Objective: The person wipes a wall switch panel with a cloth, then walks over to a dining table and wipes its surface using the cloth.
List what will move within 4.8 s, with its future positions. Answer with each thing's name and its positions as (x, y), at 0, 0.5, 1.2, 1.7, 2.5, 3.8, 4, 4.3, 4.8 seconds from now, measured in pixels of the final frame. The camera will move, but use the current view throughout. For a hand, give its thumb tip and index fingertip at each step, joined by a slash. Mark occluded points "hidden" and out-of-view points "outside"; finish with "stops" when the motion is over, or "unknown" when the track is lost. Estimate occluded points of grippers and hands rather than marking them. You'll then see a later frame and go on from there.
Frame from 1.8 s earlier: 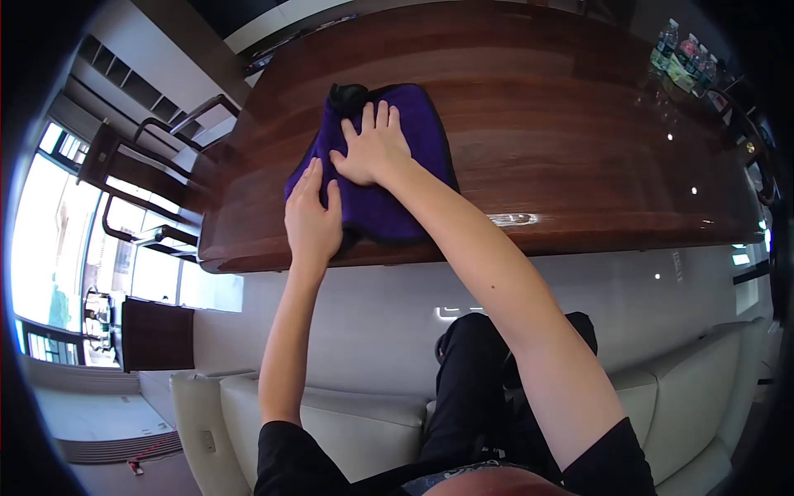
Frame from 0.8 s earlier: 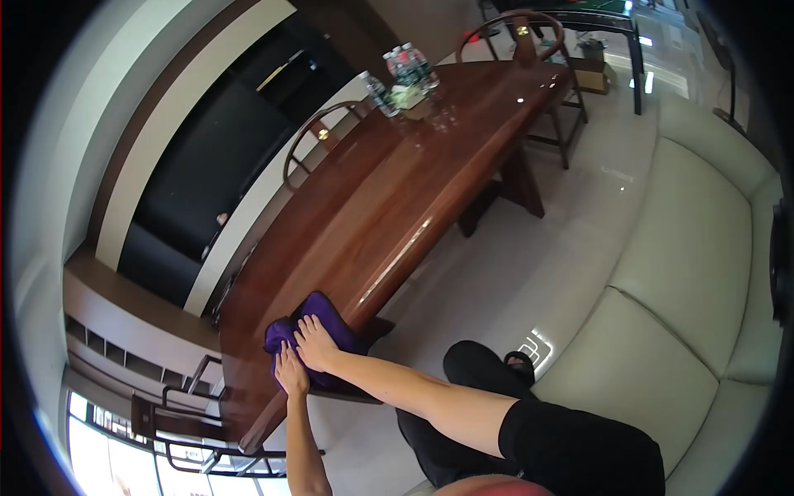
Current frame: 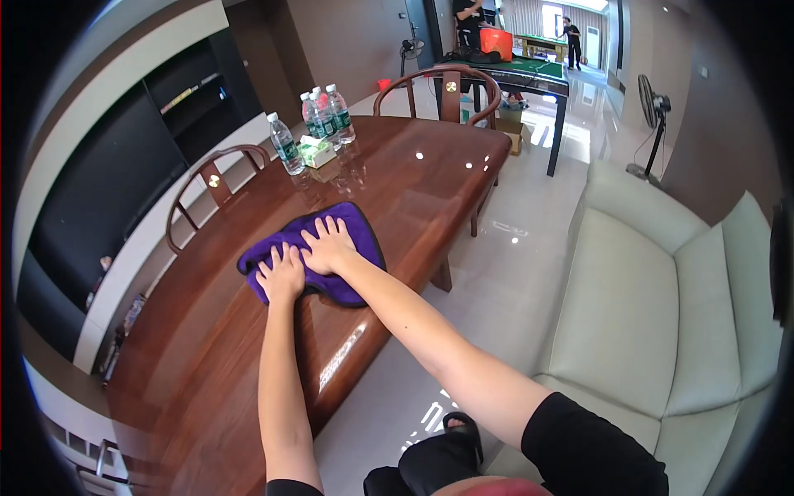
purple cloth: (315, 255) (295, 227) (346, 252) (388, 272) (309, 249) (284, 222) (299, 224) (328, 232) (352, 242)
left hand: (295, 251)/(282, 244) (281, 223)/(272, 220) (350, 263)/(315, 265) (407, 298)/(370, 291) (294, 242)/(273, 243) (274, 226)/(254, 230) (289, 232)/(266, 234) (315, 241)/(288, 242) (341, 257)/(309, 256)
right hand: (302, 253)/(305, 231) (288, 222)/(291, 204) (345, 243)/(341, 216) (398, 268)/(381, 236) (294, 243)/(287, 222) (275, 220)/(274, 204) (296, 220)/(295, 202) unknown

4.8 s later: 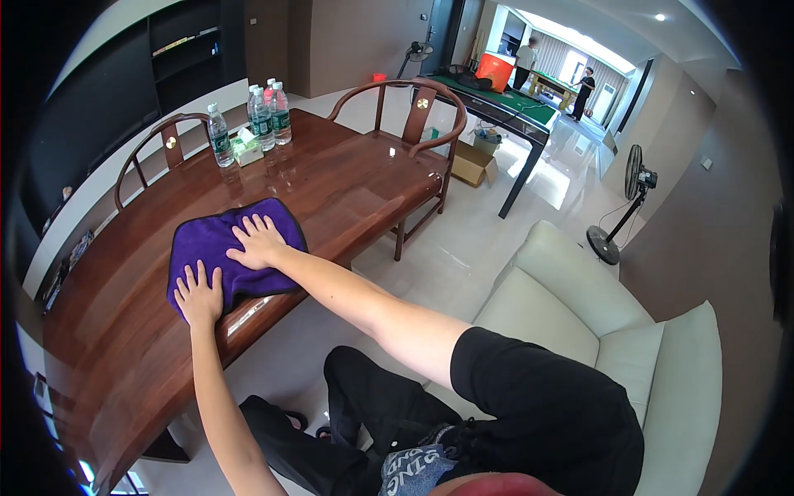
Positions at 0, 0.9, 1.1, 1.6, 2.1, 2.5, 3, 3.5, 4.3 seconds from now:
purple cloth: (233, 257) (242, 272) (244, 275) (247, 278) (244, 276) (243, 278) (247, 281) (267, 278) (310, 249)
left hand: (218, 271)/(196, 260) (227, 288)/(203, 277) unknown

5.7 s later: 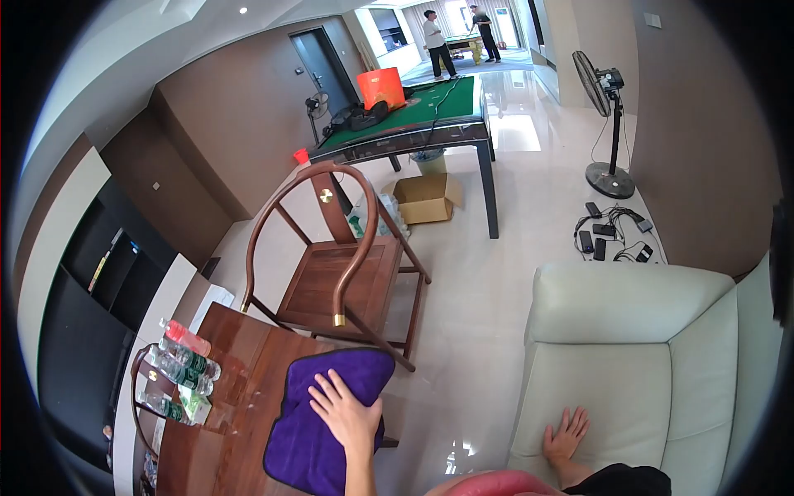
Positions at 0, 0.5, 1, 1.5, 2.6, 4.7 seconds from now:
purple cloth: (325, 419) (326, 426) (335, 443) (320, 437) (312, 407) (306, 396)
left hand: (375, 399)/(329, 373) (378, 400)/(331, 375) (344, 451)/(307, 436) (302, 459)/(289, 458) (291, 410)/(272, 401) (283, 394)/(266, 386)
right hand: (550, 429)/(569, 410) (549, 428)/(569, 409) (551, 423)/(567, 406) (324, 412)/(348, 378) unknown

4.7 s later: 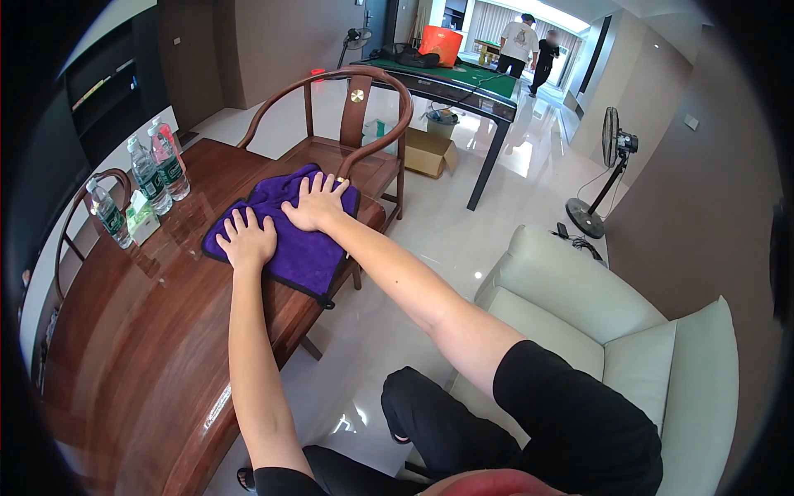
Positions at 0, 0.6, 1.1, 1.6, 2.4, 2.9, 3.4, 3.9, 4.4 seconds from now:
purple cloth: (287, 233) (287, 234) (287, 233) (291, 233) (286, 232) (286, 231) (286, 230) (268, 223) (212, 233)

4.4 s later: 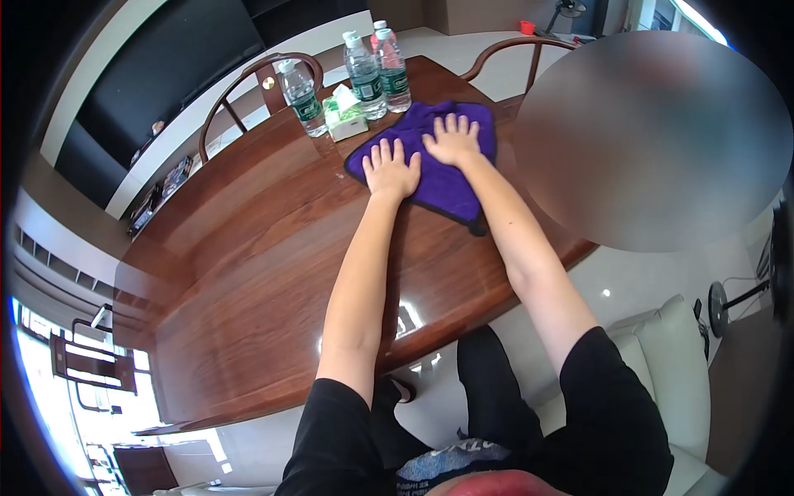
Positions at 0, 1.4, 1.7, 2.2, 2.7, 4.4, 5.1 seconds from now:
purple cloth: (429, 162) (363, 300) (361, 303) (323, 273) hidden (335, 260) hidden
left hand: (418, 155)/(394, 139) (310, 312)/(291, 282) (314, 296)/(299, 270) (322, 263)/(307, 235) unknown
right hand: (426, 137)/(440, 117) (406, 316)/(409, 280) (386, 319)/(392, 273) (535, 445)/(537, 434) outside unknown

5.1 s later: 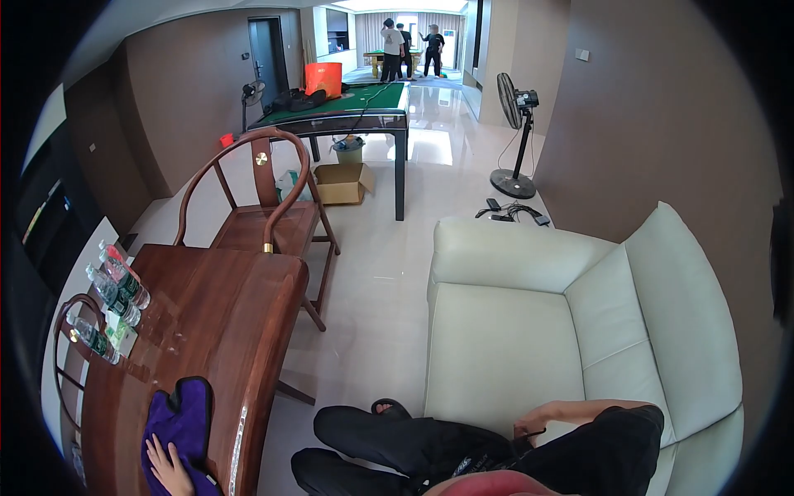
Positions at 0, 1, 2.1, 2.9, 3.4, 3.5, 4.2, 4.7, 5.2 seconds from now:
right hand: (533, 446)/(527, 441) (503, 430)/(495, 428) (515, 401)/(491, 366) (488, 415)/(489, 370) (486, 411)/(487, 370) (485, 411)/(487, 370) (488, 415)/(487, 369) (206, 478)/(208, 468) (152, 440)/(137, 413)

